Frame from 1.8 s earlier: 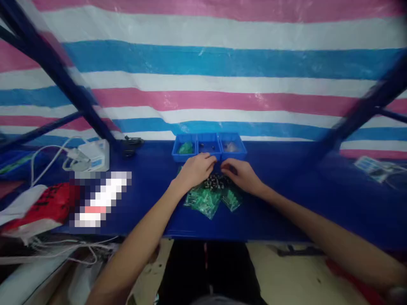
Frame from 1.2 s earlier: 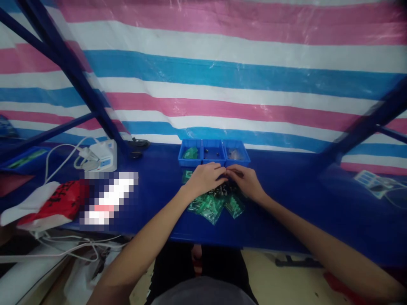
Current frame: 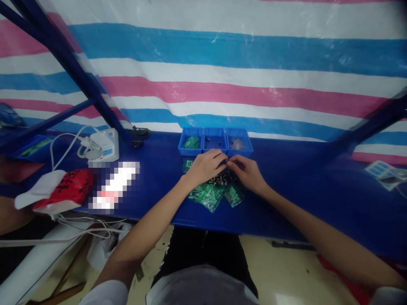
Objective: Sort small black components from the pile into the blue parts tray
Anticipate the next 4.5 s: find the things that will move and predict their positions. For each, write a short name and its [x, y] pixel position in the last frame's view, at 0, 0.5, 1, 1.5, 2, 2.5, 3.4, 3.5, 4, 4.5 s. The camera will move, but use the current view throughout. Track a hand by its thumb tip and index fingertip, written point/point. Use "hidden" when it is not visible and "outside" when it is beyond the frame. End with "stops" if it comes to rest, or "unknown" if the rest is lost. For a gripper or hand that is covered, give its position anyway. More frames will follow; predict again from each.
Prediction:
small black component: [227, 161] [227, 160] [219, 149] hidden hidden hidden hidden hidden hidden hidden
left hand: [227, 163]/[226, 159] [228, 161]/[224, 164] [219, 153]/[219, 153] [213, 157]/[214, 156] [218, 163]/[216, 164] [219, 161]/[218, 161] [227, 164]/[221, 162] [226, 162]/[223, 161] [223, 161]/[226, 159] [226, 162]/[224, 163]

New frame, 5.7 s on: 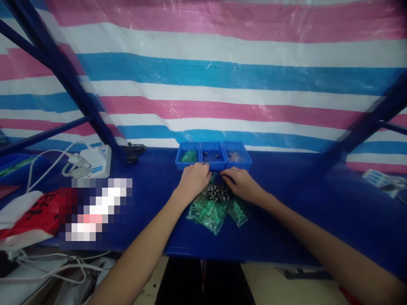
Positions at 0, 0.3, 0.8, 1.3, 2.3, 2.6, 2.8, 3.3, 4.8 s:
small clear bag of green parts: [214, 178] [214, 178] [215, 176] [220, 170] [225, 166] [225, 164] [230, 162] [219, 160] [189, 156]
left hand: [209, 172]/[205, 172] [209, 175]/[208, 174] [205, 175]/[213, 173] [214, 168]/[223, 162] [219, 168]/[227, 163] [220, 165]/[226, 155] [224, 174]/[233, 162] [215, 162]/[223, 151] [216, 171]/[219, 172]
right hand: [224, 176]/[218, 176] [223, 179]/[215, 177] [223, 174]/[221, 171] [225, 171]/[224, 167] [229, 164]/[226, 161] [221, 171]/[220, 175] [224, 168]/[222, 170] [229, 163]/[224, 159] [224, 185]/[219, 184]

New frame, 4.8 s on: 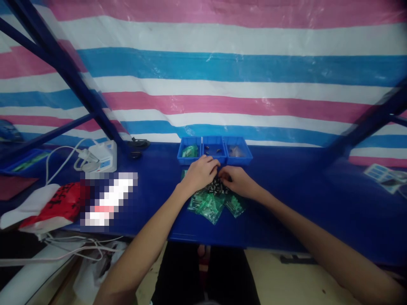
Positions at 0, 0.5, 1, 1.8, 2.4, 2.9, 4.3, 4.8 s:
small black component: hidden [221, 169] [222, 167] [222, 164] [223, 161] [222, 164] hidden hidden
left hand: [216, 166]/[219, 166] [219, 170]/[219, 169] [223, 172]/[219, 171] [222, 168]/[225, 164] [221, 162]/[227, 161] [222, 166]/[221, 167] [216, 163]/[221, 160] [217, 163]/[220, 161]
right hand: [224, 179]/[219, 178] [224, 170]/[220, 173] [221, 168]/[219, 171] [222, 165]/[221, 169] [222, 164]/[222, 170] [222, 165]/[224, 167] [218, 178]/[217, 179] [217, 177]/[216, 179]

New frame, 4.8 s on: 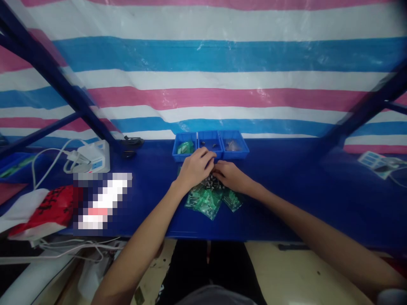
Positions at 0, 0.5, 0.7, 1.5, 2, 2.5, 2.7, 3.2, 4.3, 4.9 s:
small black component: hidden hidden [215, 161] [217, 158] [217, 157] [216, 156] [217, 156] [216, 147] hidden hidden
left hand: [213, 159]/[216, 157] [213, 160]/[216, 158] [213, 163]/[216, 160] [217, 161]/[215, 158] [216, 160]/[217, 157] [216, 158]/[217, 156] [215, 158]/[216, 157] [216, 158]/[216, 150] [205, 162]/[208, 160] [213, 165]/[211, 166]
right hand: [214, 173]/[213, 176] [216, 171]/[215, 172] [218, 164]/[215, 164] [218, 161]/[217, 161] [219, 158]/[219, 158] [218, 159]/[217, 160] [219, 158]/[217, 162] [219, 148]/[217, 150] [215, 169]/[215, 171] [218, 162]/[214, 163]

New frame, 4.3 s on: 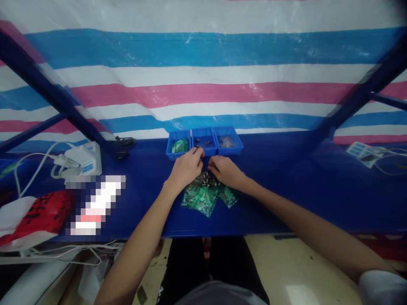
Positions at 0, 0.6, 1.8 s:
left hand: [200, 160]/[203, 159] [208, 163]/[206, 164] [210, 159]/[207, 163]

